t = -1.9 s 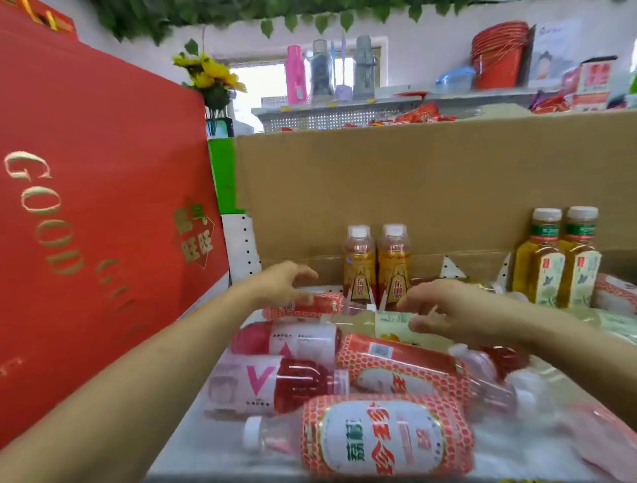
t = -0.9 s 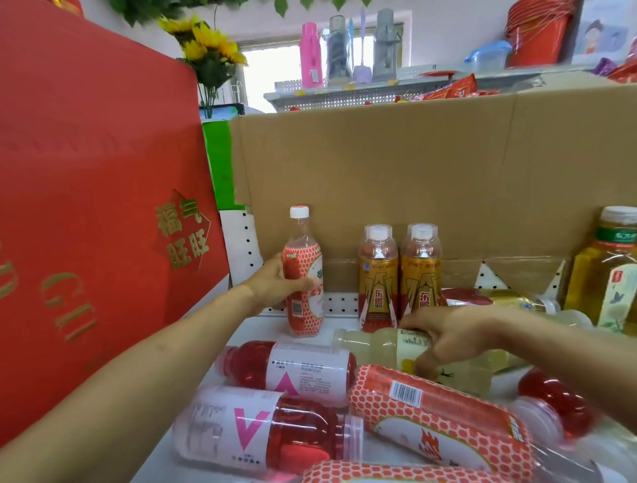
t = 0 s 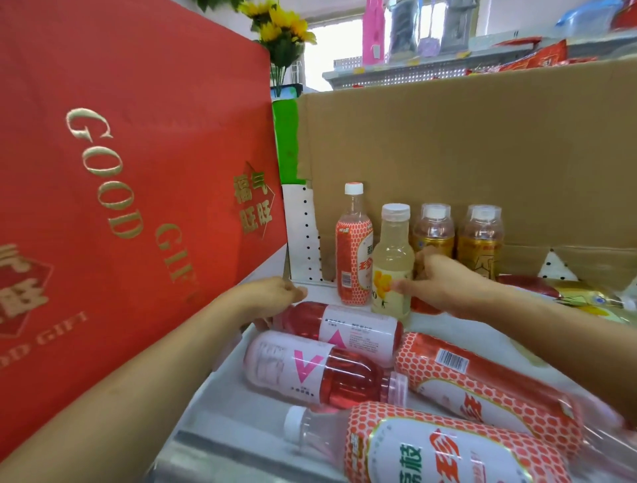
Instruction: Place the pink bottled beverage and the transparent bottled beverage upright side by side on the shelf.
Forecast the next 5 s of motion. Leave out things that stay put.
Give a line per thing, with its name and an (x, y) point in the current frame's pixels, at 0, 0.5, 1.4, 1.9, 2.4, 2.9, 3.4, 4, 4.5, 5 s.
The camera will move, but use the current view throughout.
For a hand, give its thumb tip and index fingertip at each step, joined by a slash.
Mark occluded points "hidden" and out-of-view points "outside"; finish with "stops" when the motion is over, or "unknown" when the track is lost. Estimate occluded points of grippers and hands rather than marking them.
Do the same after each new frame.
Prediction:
pink vitamin water bottle: (340, 331) (339, 297) (334, 272) (344, 261) stops
lychee soda bottle with red dotted label: (498, 393) (506, 400) (426, 296) (397, 295) (403, 264) stops
pink vitamin water bottle: (320, 371) (320, 371) (320, 371) (336, 372) (319, 310) (299, 297) (323, 299) stops
lychee soda bottle with red dotted label: (438, 453) (438, 453) (438, 453) (438, 453) (413, 447) (391, 322) (439, 306) stops
pale yellow C100 bottle: hidden hidden hidden hidden (581, 329) (581, 329) (581, 329) (581, 329) (585, 325) (542, 291)
left hand: (307, 288)/(299, 301) (322, 233)/(317, 248) (351, 264)/(341, 209) (329, 397)/(343, 333) (335, 343)/(330, 290) (327, 304)/(296, 263) (351, 310)/(311, 269) outside/(619, 290) (585, 346)/(568, 305) (559, 321)/(517, 279)
right hand: (388, 285)/(405, 268) (467, 396)/(451, 349) (432, 299)/(390, 283) (401, 321)/(358, 307) outside/(400, 424) (357, 349)/(386, 292) (411, 331)/(440, 291) outside outside (629, 315)/(610, 303)

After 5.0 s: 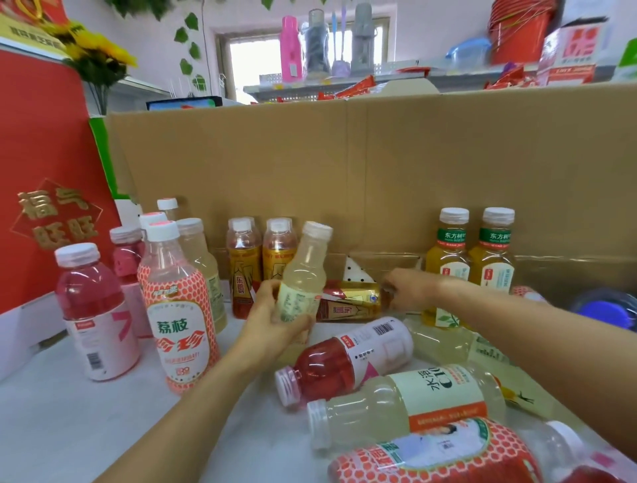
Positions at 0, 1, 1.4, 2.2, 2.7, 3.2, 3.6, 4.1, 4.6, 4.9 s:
pale yellow C100 bottle: (300, 294) (284, 288) (293, 249) stops
gold and red energy drink bottle: (346, 301) (348, 276) (370, 241) stops
pink vitamin water bottle: (346, 359) (346, 359) (338, 350) (274, 324) (278, 320) stops
pale C100 bottle with orange-striped label: (413, 403) (413, 403) (413, 403) (388, 336) (355, 311) (376, 306) stops
lychee soda bottle with red dotted label: (448, 458) (448, 458) (448, 458) (448, 458) (448, 458) (464, 458) (393, 361) (331, 329) stops
pale yellow C100 bottle: (488, 361) (488, 361) (488, 361) (488, 361) (488, 361) (488, 361) (509, 378) (476, 352) (426, 316) (425, 300)
left hand: (313, 319)/(292, 284) (305, 313)/(281, 279) (319, 370)/(299, 337) (292, 298)/(293, 237) (294, 303)/(279, 236) outside/(459, 436) (450, 418)/(386, 339) (379, 355)/(318, 301) (375, 352)/(316, 301) (441, 397)/(386, 327)
right hand: (391, 310)/(384, 300) (339, 244)/(345, 218) (374, 364)/(361, 340) (342, 313)/(348, 302) (344, 292)/(358, 263) (573, 395)/(544, 361) (523, 391)/(526, 363) (453, 365)/(456, 318) (409, 343)/(409, 291) (537, 449)/(472, 361)

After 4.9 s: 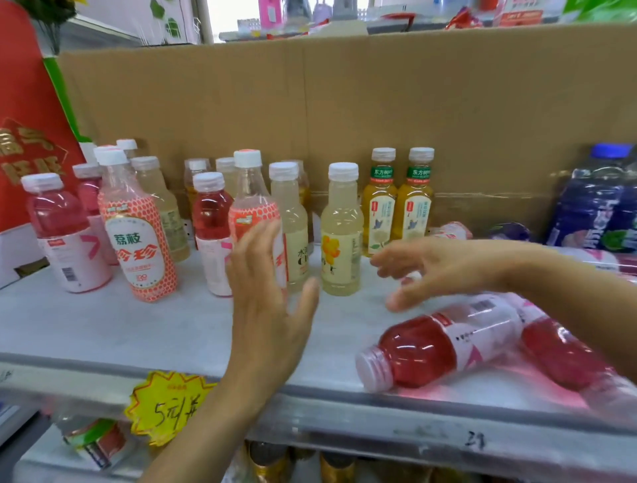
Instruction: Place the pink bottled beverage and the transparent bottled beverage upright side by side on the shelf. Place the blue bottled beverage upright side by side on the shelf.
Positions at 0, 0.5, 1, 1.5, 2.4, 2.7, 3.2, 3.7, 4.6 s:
pink vitamin water bottle: (443, 342) (400, 298) (348, 254) (339, 256) stops
lychee soda bottle with red dotted label: (448, 235) (448, 235) (441, 247) (454, 209) (478, 199) stops
pink vitamin water bottle: (562, 351) (562, 351) (562, 351) (562, 351) (558, 349) (521, 277) (445, 244) (426, 236) (435, 215)
blue Mizone bottle with lime label: (510, 234) (510, 234) (510, 234) (510, 234) (510, 234) (505, 256) (490, 255) (502, 237) (560, 222)
left hand: (319, 273)/(279, 223) (412, 285)/(380, 275) (382, 195)/(377, 174) (363, 201)/(351, 168) (525, 362)/(585, 318) (532, 310)/(518, 247) (473, 248)/(441, 217) (455, 240)/(410, 212) (636, 288)/(632, 317)
right hand: (382, 306)/(363, 261) (417, 340)/(399, 293) (400, 284)/(396, 259) (452, 167)/(451, 165) (559, 269)/(525, 254) (514, 275)/(482, 251) (479, 274)/(456, 242) (504, 169)/(507, 174) outside

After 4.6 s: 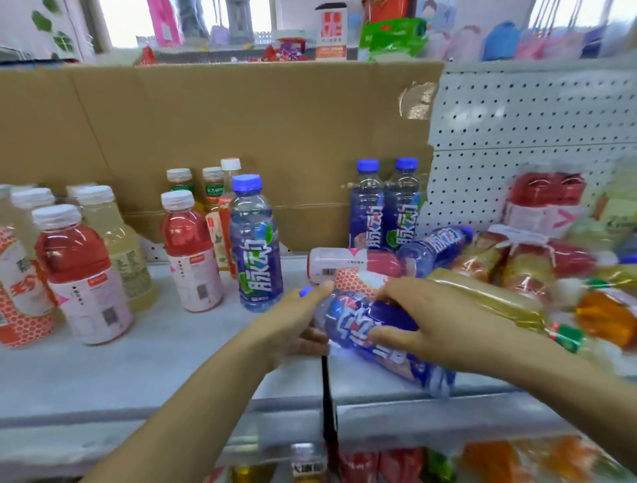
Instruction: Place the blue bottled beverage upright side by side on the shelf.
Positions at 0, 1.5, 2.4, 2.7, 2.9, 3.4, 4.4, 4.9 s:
blue Mizone bottle with peach label: (378, 334) (190, 277) (155, 273) stops
lychee soda bottle with red dotted label: (366, 283) (332, 249) (220, 268) stops
pink vitamin water bottle: (358, 264) (358, 264) (358, 264) (361, 268) (360, 271) (315, 228) (351, 205) (351, 205)
blue Mizone bottle with peach label: (435, 249) (435, 249) (435, 249) (435, 249) (435, 249) (436, 249) (415, 244) (345, 242)
yellow tea bottle with green neck band: (508, 309) (508, 309) (508, 309) (508, 309) (508, 309) (508, 309) (508, 309) (517, 325)
left hand: (333, 281)/(339, 306) (218, 260)/(163, 209) (320, 250)/(320, 224) (378, 275)/(374, 238) (373, 284)/(375, 248) (342, 230)/(315, 208) (422, 264)/(403, 235) (370, 260)/(325, 230)
right hand: (367, 331)/(374, 302) (310, 198)/(321, 184) (359, 207)/(346, 192) (436, 236)/(420, 225) (459, 225)/(438, 213) (448, 235)/(428, 226) (432, 245)/(406, 201) (497, 294)/(453, 307)

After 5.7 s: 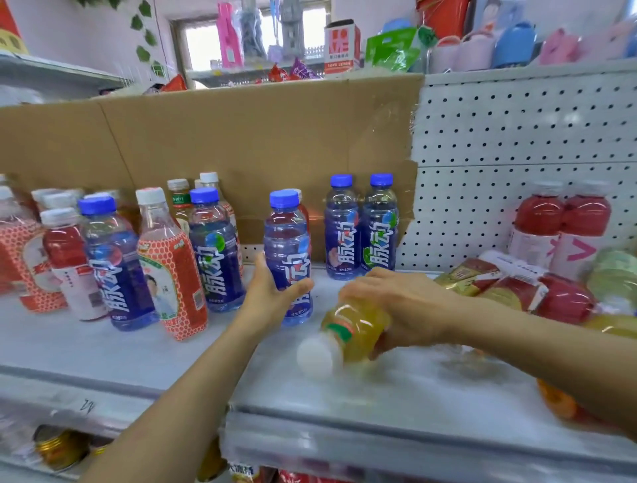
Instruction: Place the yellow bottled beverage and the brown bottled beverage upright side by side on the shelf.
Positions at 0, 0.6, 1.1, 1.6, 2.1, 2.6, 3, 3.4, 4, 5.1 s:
yellow tea bottle with green neck band: (350, 331) (341, 261) stops
gold and red energy drink bottle: (468, 276) (468, 276) (468, 276) (442, 262) (415, 259) (446, 256) stops
gold and red energy drink bottle: (508, 297) (508, 297) (508, 297) (488, 329) (477, 253) (465, 253) stops
pink vitamin water bottle: (545, 287) (545, 287) (545, 287) (545, 287) (545, 287) (545, 287) (541, 280) (521, 246) (515, 235) (515, 235)
large gold and red energy drink bottle: (572, 400) (572, 400) (572, 400) (572, 400) (572, 400) (572, 400) (572, 400) (572, 400) (625, 392) (403, 300)
yellow tea bottle with green neck band: hidden (625, 341) (625, 341) (625, 341) (625, 341) (625, 341) (625, 341) (625, 341) (625, 341) (506, 297)
left hand: (312, 281)/(282, 249) (306, 286)/(277, 252) (442, 314)/(414, 286) (447, 210)/(439, 197) (425, 233)/(420, 190) (459, 231)/(455, 186) (489, 253)/(488, 177) (471, 255)/(480, 189) outside (463, 317)/(406, 285)
right hand: (365, 358)/(338, 300) (330, 291)/(344, 266) (502, 313)/(467, 294) (494, 355)/(454, 312) (467, 245)/(465, 233) (519, 260)/(516, 229) (561, 308)/(555, 271) (511, 227)/(520, 211) outside/(618, 297) (509, 313)/(512, 285)

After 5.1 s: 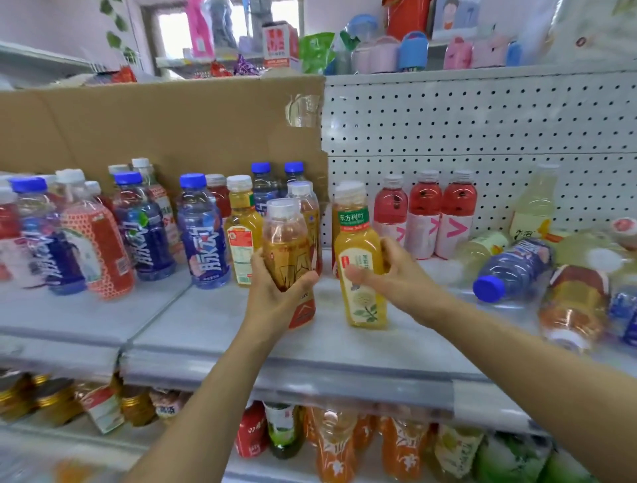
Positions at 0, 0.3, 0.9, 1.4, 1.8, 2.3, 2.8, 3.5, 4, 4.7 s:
large gold and red energy drink bottle: (289, 264) (286, 262) (310, 267) (310, 267) (310, 267) (310, 267) (310, 267) (310, 267) (310, 267) hidden
pale yellow C100 bottle: (478, 254) (478, 254) (478, 254) (472, 232) (445, 237) (479, 218) stops
blue Mizone bottle with peach label: (515, 269) (515, 269) (523, 270) (531, 263) (531, 229) (527, 221) stops
gold and red energy drink bottle: (574, 304) (574, 304) (574, 304) (574, 304) (574, 304) (574, 304) (574, 296) (499, 267) (494, 263) (494, 263)
blue Mizone bottle with peach label: (625, 314) (625, 314) (625, 314) (625, 314) (625, 314) (625, 314) outside outside (570, 265) (519, 263)
left hand: (316, 272)/(281, 249) (310, 273)/(272, 248) (463, 258)/(441, 251) (468, 213)/(451, 202) (464, 187)/(446, 168) (594, 261)/(565, 208) (575, 314)/(554, 278) (536, 231)/(522, 179) outside/(607, 227) (603, 282)/(585, 257)
right hand: (344, 267)/(360, 248) (362, 288)/(375, 263) (513, 288)/(485, 269) (503, 290)/(487, 273) (526, 187)/(528, 189) (564, 233)/(554, 213) outside outside outside (617, 229)/(587, 212)

